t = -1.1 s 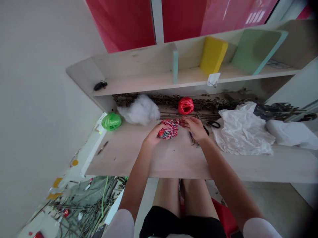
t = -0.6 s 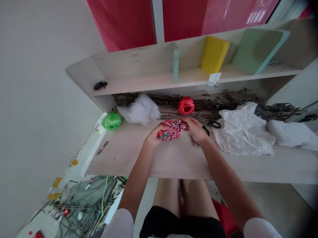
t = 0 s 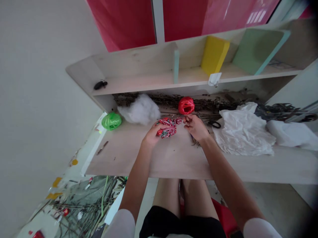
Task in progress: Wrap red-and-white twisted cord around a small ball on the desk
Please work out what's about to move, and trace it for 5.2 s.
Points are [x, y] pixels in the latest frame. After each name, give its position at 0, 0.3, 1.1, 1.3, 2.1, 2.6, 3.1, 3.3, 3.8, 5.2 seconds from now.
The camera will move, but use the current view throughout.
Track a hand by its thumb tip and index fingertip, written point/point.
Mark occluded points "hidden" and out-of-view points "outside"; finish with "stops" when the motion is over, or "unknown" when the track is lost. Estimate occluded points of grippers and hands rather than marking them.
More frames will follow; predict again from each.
red, white and green twisted cord ball: [166, 128] [163, 125] [159, 124] [161, 125] [159, 124] [159, 123] [161, 125] [162, 125] stops
left hand: [167, 127]/[168, 122] [163, 123]/[164, 119] [157, 121]/[158, 118] [158, 122]/[161, 118] [156, 120]/[158, 117] [156, 120]/[158, 117] [158, 122]/[160, 117] [160, 123]/[161, 118] [160, 123]/[162, 117] [162, 124]/[164, 120]
right hand: [187, 116]/[189, 119] [187, 116]/[193, 121] [218, 105]/[214, 105] [201, 107]/[201, 107] [192, 112]/[196, 119] [194, 114]/[200, 109] [185, 116]/[183, 115] [177, 123]/[175, 124] [177, 125]/[174, 127] [179, 126]/[175, 129]

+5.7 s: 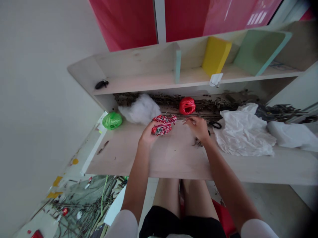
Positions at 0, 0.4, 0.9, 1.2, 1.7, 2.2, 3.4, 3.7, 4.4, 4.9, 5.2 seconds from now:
left hand: [161, 123]/[164, 119] [160, 122]/[161, 118] [158, 121]/[159, 118] [158, 121]/[160, 118] [159, 123]/[161, 121] [154, 121]/[157, 117] [159, 125]/[164, 121] [158, 122]/[163, 120] [157, 122]/[161, 120] [155, 121]/[160, 120] [157, 123]/[163, 121]
right hand: [188, 120]/[184, 123] [205, 108]/[201, 115] [221, 104]/[211, 107] [240, 104]/[227, 105] [300, 93]/[257, 96] unknown

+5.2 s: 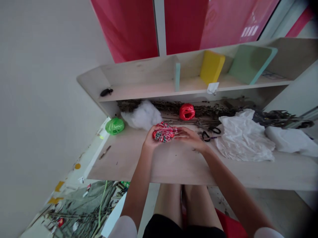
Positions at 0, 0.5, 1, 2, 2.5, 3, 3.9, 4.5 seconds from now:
red, white and green twisted cord ball: [164, 132] [162, 132] [159, 130] [160, 130] [156, 129] [153, 127] stops
left hand: [159, 128]/[164, 126] [158, 127]/[162, 126] [154, 125]/[158, 123] [157, 125]/[158, 124] [152, 124]/[154, 121] [148, 122]/[151, 120] stops
right hand: [178, 138]/[177, 130] [182, 132]/[182, 130] [186, 131]/[190, 131] [199, 128]/[201, 125] [200, 123]/[197, 121] [197, 124]/[200, 122] [180, 137]/[180, 141] [183, 138]/[182, 132]

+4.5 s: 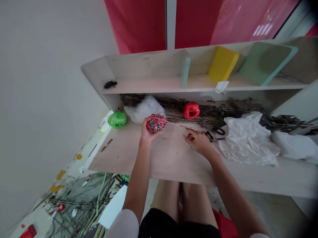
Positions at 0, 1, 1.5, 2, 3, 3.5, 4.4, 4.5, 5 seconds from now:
red, white and green twisted cord ball: [156, 123] [152, 123] [153, 123] [153, 123] [157, 124] [171, 134] [170, 129] [169, 129] [165, 128]
left hand: [151, 118]/[155, 116] [147, 117]/[152, 115] [148, 118]/[152, 115] [148, 118]/[151, 116] [153, 119]/[157, 117] [170, 132]/[176, 128] [165, 126]/[168, 125] [164, 126]/[167, 125] [160, 122]/[163, 122]
right hand: [185, 137]/[184, 130] [243, 128]/[246, 133] [290, 115]/[296, 122] [267, 129]/[277, 131] [179, 130]/[185, 129] [189, 126]/[191, 124] [188, 124]/[187, 129] [191, 122]/[188, 127] [200, 118]/[202, 126]

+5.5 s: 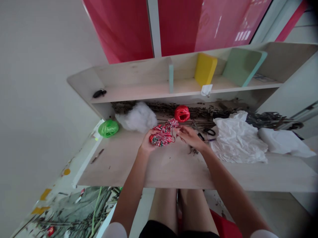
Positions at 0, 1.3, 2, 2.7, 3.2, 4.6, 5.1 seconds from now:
red, white and green twisted cord ball: [161, 135] [164, 138] [161, 135] [155, 133] [157, 138] [144, 126] [151, 128]
left hand: [156, 131]/[158, 131] [160, 134]/[165, 133] [160, 133]/[164, 130] [150, 128]/[153, 125] [155, 136]/[160, 132] [138, 123]/[140, 122] [144, 124]/[145, 123]
right hand: [175, 131]/[175, 131] [182, 129]/[181, 133] [187, 126]/[190, 130] [200, 119]/[197, 120] [225, 116]/[221, 125] [221, 115]/[220, 117] [199, 131]/[200, 125]

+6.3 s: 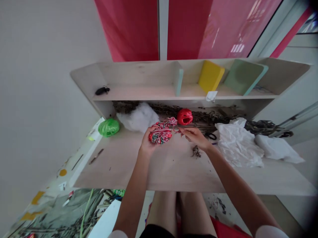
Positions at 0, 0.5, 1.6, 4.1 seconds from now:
red, white and green twisted cord ball: [160, 133] [159, 133] [164, 135] [104, 144]
left hand: [155, 128]/[157, 127] [154, 127]/[155, 126] [160, 131]/[162, 129] [100, 141]/[103, 136]
right hand: [181, 130]/[182, 137] [184, 133]/[183, 139] [210, 117]/[210, 122] unknown

